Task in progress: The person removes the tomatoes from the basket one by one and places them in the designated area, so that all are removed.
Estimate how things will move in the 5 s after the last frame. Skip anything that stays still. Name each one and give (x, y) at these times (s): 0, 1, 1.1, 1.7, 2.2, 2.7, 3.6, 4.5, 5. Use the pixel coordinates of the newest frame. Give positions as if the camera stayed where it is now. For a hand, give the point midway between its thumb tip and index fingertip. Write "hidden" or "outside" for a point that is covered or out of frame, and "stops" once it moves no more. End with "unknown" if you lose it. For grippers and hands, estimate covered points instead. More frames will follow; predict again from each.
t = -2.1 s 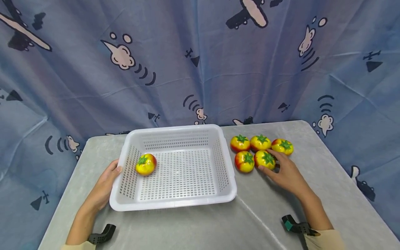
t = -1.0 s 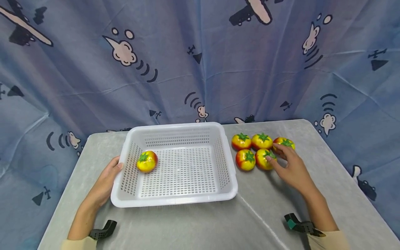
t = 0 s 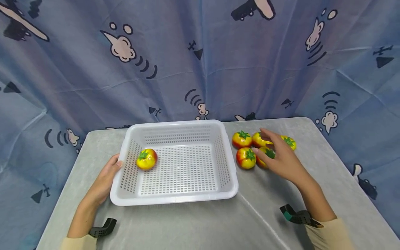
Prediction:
right hand: (262, 139) (224, 136) (220, 137) (202, 142) (198, 143) (197, 142) (191, 139) (164, 151) (158, 152)

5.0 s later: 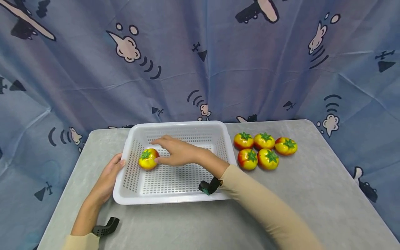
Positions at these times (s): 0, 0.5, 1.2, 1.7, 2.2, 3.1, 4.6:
yellow-red tomato: (149, 159) (149, 159) (149, 160) (149, 161) (149, 162) (153, 164) (172, 158)
right hand: (160, 151) (155, 152) (154, 157) (154, 160) (153, 162) (156, 165) (175, 159)

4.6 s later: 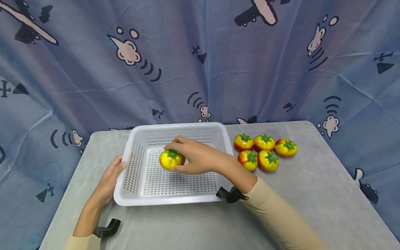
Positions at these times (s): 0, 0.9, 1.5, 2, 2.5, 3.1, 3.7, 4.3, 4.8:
yellow-red tomato: (172, 160) (191, 157) (202, 155) (211, 152) (227, 149) (241, 152) (246, 150) stops
right hand: (175, 160) (194, 158) (206, 157) (216, 153) (233, 150) (245, 152) (251, 150) stops

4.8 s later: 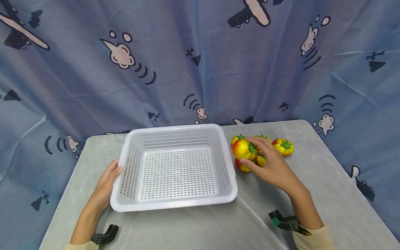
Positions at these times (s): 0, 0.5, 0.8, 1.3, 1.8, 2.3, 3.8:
yellow-red tomato: (244, 150) (253, 149) (260, 151) (274, 151) (283, 156) (291, 160) (285, 163)
right hand: (249, 150) (257, 149) (265, 151) (277, 151) (289, 154) (295, 158) (290, 162)

